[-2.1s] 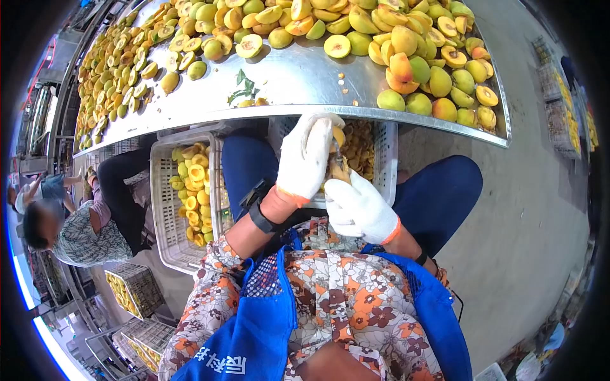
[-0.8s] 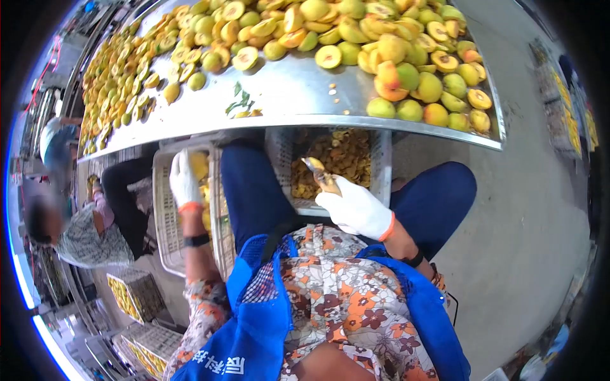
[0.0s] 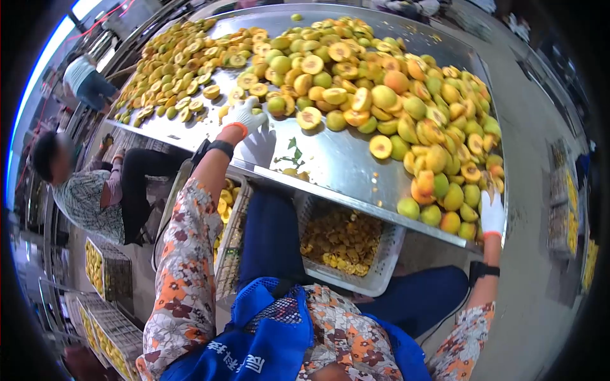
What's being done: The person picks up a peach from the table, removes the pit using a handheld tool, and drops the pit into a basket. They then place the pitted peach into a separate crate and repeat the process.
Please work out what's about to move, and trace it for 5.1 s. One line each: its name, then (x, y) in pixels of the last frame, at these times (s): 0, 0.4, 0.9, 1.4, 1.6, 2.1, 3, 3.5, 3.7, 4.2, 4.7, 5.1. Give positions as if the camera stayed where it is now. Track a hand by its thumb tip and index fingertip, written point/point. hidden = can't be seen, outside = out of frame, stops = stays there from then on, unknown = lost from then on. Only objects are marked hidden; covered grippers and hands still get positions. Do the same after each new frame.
wooden-handled pitting tool: (490, 185) (476, 182) (406, 149) (500, 148) (498, 146) (442, 142) (364, 227) (332, 240) (330, 243) (333, 250) (336, 255) (336, 257)
yellow peach half: hidden hidden hidden hidden hidden hidden (332, 170) (322, 228) (319, 232) (319, 234) (328, 233) (335, 237)
heap of peach halves: (367, 100) (377, 101) (384, 118) (398, 124) (396, 125) (394, 132) (375, 141) stops
left hand: (264, 116)/(255, 100) (257, 103)/(244, 92) (299, 130)/(309, 111) (390, 80)/(389, 61) (401, 86)/(399, 69) (374, 103)/(371, 89) (326, 164)/(334, 148) (309, 200)/(331, 205) (308, 201)/(331, 211) (321, 203)/(338, 219) (332, 224)/(340, 223) (341, 228)/(343, 232)
right hand: (484, 194)/(493, 188) (471, 188)/(479, 182) (407, 160)/(418, 149) (497, 151)/(504, 151) (491, 151)/(498, 150) (437, 148)/(447, 143) (356, 244)/(364, 230) (324, 256)/(340, 249) (321, 260)/(338, 254) (327, 264)/(339, 255) (329, 265)/(327, 264) (332, 266)/(330, 271)

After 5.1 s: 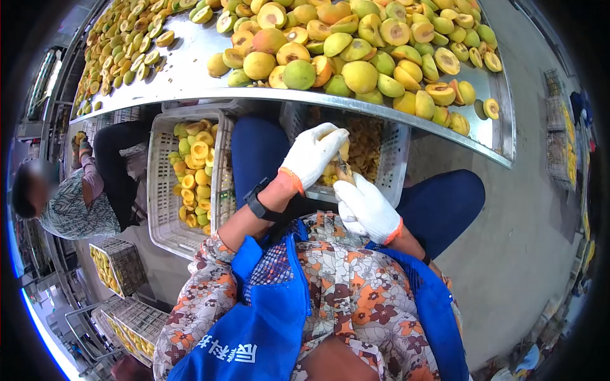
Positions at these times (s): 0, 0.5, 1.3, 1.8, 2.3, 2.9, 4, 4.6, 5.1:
wooden-handled pitting tool: (343, 170) (339, 168) (334, 169) (343, 165) (339, 164) (343, 136) (346, 158) (334, 153) (346, 156)
yellow peach half: (336, 147) (339, 146) (337, 149) (212, 127) hidden hidden hidden hidden hidden
green peach half: (299, 74) (299, 74) (299, 74) (299, 74) (299, 63) (323, 119) (343, 133) (337, 132) (211, 118)
left hand: (343, 134)/(345, 140) (336, 133)/(345, 135) (333, 135)/(350, 133) (220, 118)/(220, 112) (309, 69)/(299, 50) (301, 96)/(333, 98) (336, 116)/(345, 122) (322, 111)/(339, 117) (220, 107)/(221, 104)
right hand: (341, 182)/(340, 189) (342, 181)/(339, 195) (342, 180)/(338, 198) (345, 182)/(343, 192) (335, 185)/(341, 184) (334, 158)/(350, 145) (344, 175)/(339, 174) (334, 169)/(333, 180) (343, 173)/(344, 181)

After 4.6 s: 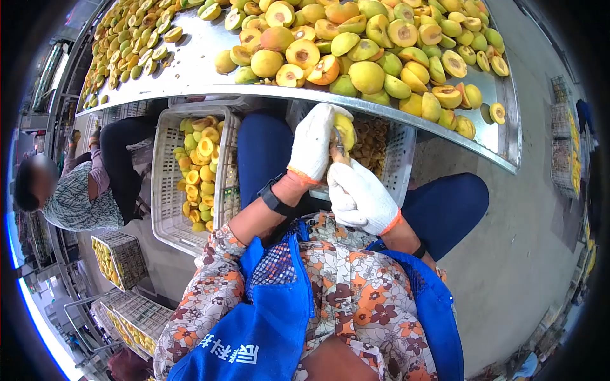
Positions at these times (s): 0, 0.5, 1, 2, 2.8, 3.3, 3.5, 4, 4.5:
wooden-handled pitting tool: (338, 152) (351, 155) (348, 158) (347, 153) (356, 150) (345, 161) (341, 162) (358, 161) (346, 161)
green peach half: (342, 131) (216, 113) hidden hidden hidden hidden hidden hidden hidden
yellow peach half: (267, 63) (267, 63) (264, 56) (335, 137) (341, 131) (339, 147) (339, 146) (220, 119) hidden
left hand: (327, 109)/(345, 116) (226, 103)/(227, 100) (275, 68)/(257, 46) (328, 160)/(341, 101) (329, 124)/(348, 100) (337, 127)/(350, 131) (332, 123)/(350, 130) (214, 105)/(213, 98) (304, 80)/(278, 70)
right hand: (338, 168)/(337, 180) (347, 173)/(348, 181) (344, 178)/(345, 179) (345, 173)/(361, 162) (345, 170)/(352, 165) (346, 181)/(342, 187) (344, 181)/(339, 193) (355, 173)/(353, 176) (343, 186)/(351, 179)

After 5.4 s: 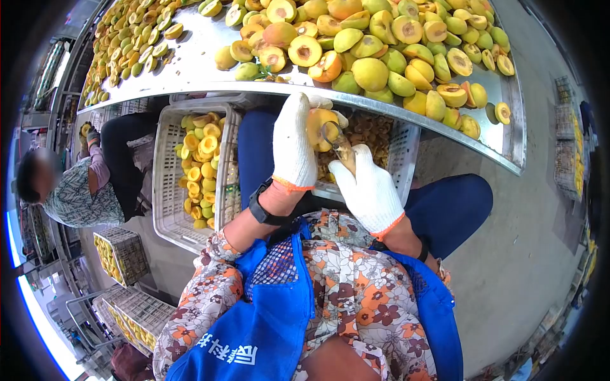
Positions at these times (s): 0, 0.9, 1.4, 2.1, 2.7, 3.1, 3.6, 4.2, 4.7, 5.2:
wooden-handled pitting tool: (342, 149) (340, 154) (339, 155) (350, 176) (344, 159) (346, 167) (349, 153) (351, 167) (351, 171) (346, 168)
yellow-orange peach half: (322, 130) (332, 132) (333, 135) (333, 138) (333, 140) (344, 140) (343, 134) (353, 137) (349, 143) (345, 147)
left hand: (300, 100)/(326, 105) (313, 101)/(338, 115) (309, 109)/(335, 117) (352, 116)/(346, 136) (310, 108)/(339, 124) (326, 119)/(342, 125) (332, 105)/(345, 120) (335, 121)/(346, 122) (348, 119)/(351, 126) (344, 120)/(348, 132)
right hand: (334, 171)/(350, 157) (333, 177)/(347, 159) (333, 178)/(348, 163) (339, 186)/(343, 183) (338, 180)/(354, 162) (337, 185)/(348, 164) (340, 176)/(354, 163) (339, 181)/(356, 159) (338, 186)/(338, 179) (347, 183)/(342, 192)

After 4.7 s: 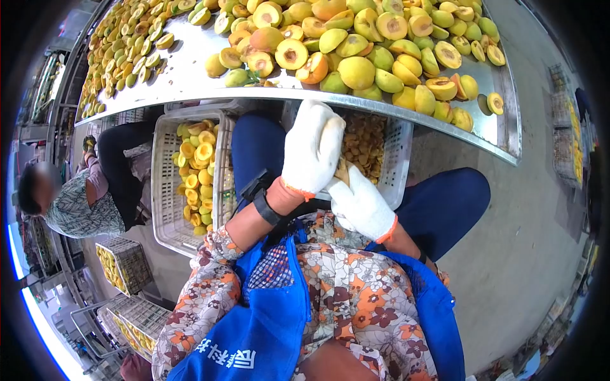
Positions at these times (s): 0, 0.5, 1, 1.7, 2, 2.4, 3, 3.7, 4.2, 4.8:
wooden-handled pitting tool: (341, 170) (334, 167) (334, 157) (318, 161) (333, 165) (344, 161) (347, 140) (357, 141) (353, 151) (346, 156)
yellow-orange peach half: (333, 141) (332, 146) (331, 139) (307, 130) hidden hidden hidden hidden hidden hidden
orange peach half: (312, 69) (312, 69) (312, 69) (312, 69) (312, 69) (316, 64) (310, 66) (326, 119) (330, 131) (328, 141)
left hand: (333, 118)/(337, 125) (330, 120)/(335, 131) (330, 115)/(335, 127) (285, 98)/(310, 115) (203, 105)/(206, 109) (322, 78)/(302, 63) (320, 77)/(306, 59) (300, 105)/(334, 103) (304, 109)/(338, 114) (309, 119)/(332, 125)
right hand: (329, 186)/(329, 179) (337, 182)/(333, 191) (337, 173)/(335, 186) (321, 183)/(322, 192) (331, 184)/(332, 189) (341, 185)/(351, 181) (342, 158)/(344, 156) (348, 160)/(353, 153) (345, 172)/(356, 157) (342, 176)/(357, 166)

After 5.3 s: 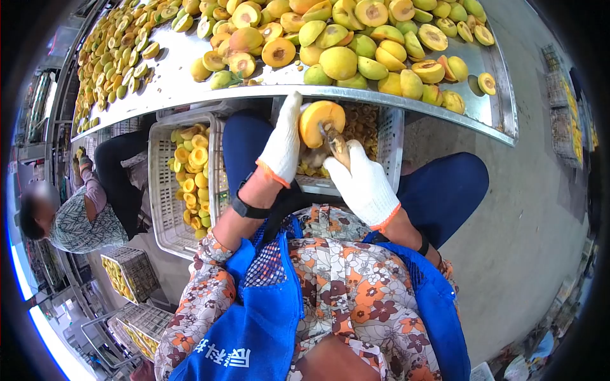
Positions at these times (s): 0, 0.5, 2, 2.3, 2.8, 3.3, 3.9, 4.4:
wooden-handled pitting tool: (336, 144) (330, 156) (325, 155) (338, 151) (340, 144) (331, 131) (338, 136) (337, 140)
orange peach half: (321, 123) (317, 130) (269, 120) hidden hidden hidden hidden hidden
yellow peach half: (278, 52) (278, 52) (278, 52) (278, 52) (280, 58) (311, 112) (324, 118) (324, 121)
left hand: (300, 97)/(327, 110) (320, 120)/(331, 116) (230, 103)/(267, 96) (207, 103)/(199, 97) (285, 62)/(267, 48) (296, 98)/(310, 86) (315, 108)/(322, 92) (308, 106)/(326, 97)
right hand: (329, 163)/(344, 151) (330, 176)/(321, 180) (325, 180)/(327, 189) (338, 169)/(340, 173) (334, 166)/(337, 166) (324, 154)/(341, 139) (331, 158)/(346, 144) (331, 163)/(346, 150)

